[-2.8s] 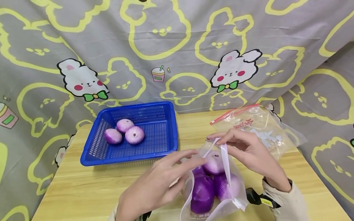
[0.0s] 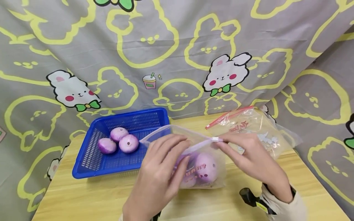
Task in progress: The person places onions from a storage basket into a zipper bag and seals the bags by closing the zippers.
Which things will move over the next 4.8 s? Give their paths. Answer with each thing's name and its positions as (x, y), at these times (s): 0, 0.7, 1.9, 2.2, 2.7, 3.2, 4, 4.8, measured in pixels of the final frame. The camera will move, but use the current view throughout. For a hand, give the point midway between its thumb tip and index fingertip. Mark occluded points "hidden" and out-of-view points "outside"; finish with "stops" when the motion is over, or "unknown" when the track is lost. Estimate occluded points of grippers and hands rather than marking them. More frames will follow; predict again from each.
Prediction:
frosted bag with lilac zipper: (191, 158) (182, 165) (180, 170) (183, 171) (185, 171) (187, 173) (192, 171) (196, 166)
left hand: (190, 151) (201, 159) (198, 159) (194, 157) (193, 157) (193, 156) (188, 152) (183, 150)
right hand: (216, 146) (203, 164) (203, 164) (205, 162) (208, 160) (215, 157) (223, 146) (230, 134)

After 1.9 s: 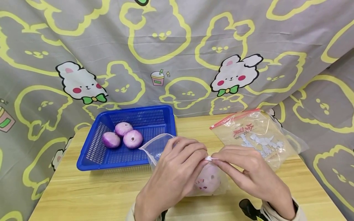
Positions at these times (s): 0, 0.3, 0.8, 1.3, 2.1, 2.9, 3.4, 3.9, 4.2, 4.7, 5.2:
frosted bag with lilac zipper: (191, 170) (193, 171) (195, 171) (197, 173) (202, 172) (206, 167) (207, 168) (203, 166) (199, 165) (198, 166) (196, 164)
dark purple onion: hidden hidden hidden hidden (196, 166) (193, 166) (194, 166) (190, 166) stops
left hand: (209, 159) (205, 157) (204, 157) (203, 156) (198, 152) (193, 150) (190, 153) (182, 154) (173, 156) (165, 161) (160, 162)
right hand: (215, 165) (217, 163) (220, 162) (226, 158) (235, 148) (242, 136) (246, 134) (243, 132) (240, 133) (237, 133) (237, 130)

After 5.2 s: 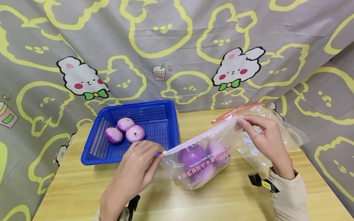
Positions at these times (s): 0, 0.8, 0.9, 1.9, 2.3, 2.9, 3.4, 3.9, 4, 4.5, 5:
frosted bag with lilac zipper: (200, 157) (204, 152) (204, 152) (192, 151) (217, 148) (236, 135) (249, 130) stops
clear bag with red zipper: (258, 132) (258, 132) (258, 132) (269, 135) (280, 136) (272, 124) (263, 120) (213, 143) (207, 148) (198, 162) (186, 180)
dark purple onion: (192, 158) (196, 154) (196, 154) (187, 153) (205, 149) (225, 137) (229, 136) stops
left hand: (163, 155) (160, 156) (162, 157) (164, 168) (192, 170) (215, 158) (207, 152) (181, 131) (179, 131) (184, 149) (190, 167)
right hand: (240, 123) (243, 120) (241, 120) (248, 147) (262, 134) (270, 122) (271, 138) (232, 169) (221, 176) (212, 175) (194, 169)

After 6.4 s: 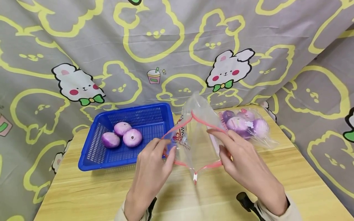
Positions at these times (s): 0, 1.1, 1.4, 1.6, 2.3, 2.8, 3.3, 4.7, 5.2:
clear bag with red zipper: (195, 138) (196, 150) (190, 148) (188, 145) (181, 147) (183, 151) (182, 153) (183, 156) (183, 156)
left hand: (172, 146) (168, 149) (167, 145) (167, 144) (137, 130) (135, 128) (134, 132) (135, 138) (133, 138)
right hand: (216, 142) (213, 149) (206, 146) (201, 142) (192, 139) (193, 145) (192, 148) stops

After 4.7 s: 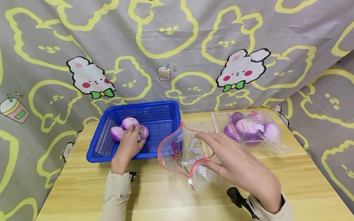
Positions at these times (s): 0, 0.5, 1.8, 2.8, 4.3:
pale purple onion: (140, 133) (140, 133) (134, 132) (136, 126) (148, 128)
left hand: (142, 134) (141, 133) (134, 132) (134, 127) (148, 132)
right hand: (198, 150) (198, 149) (197, 148) (197, 148) (199, 141)

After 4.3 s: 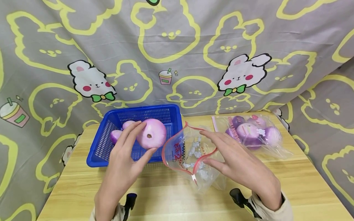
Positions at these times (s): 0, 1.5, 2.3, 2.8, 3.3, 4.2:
clear bag with red zipper: (192, 155) (198, 147) (196, 146) (196, 146) (196, 145) (199, 147)
pale purple onion: (151, 134) (176, 150) (182, 145) (213, 151) (213, 153) (217, 156)
left hand: (151, 138) (178, 155) (176, 155) (177, 156) (170, 149) (156, 140)
right hand: (202, 146) (203, 142) (204, 142) (206, 141) (208, 140) (211, 139)

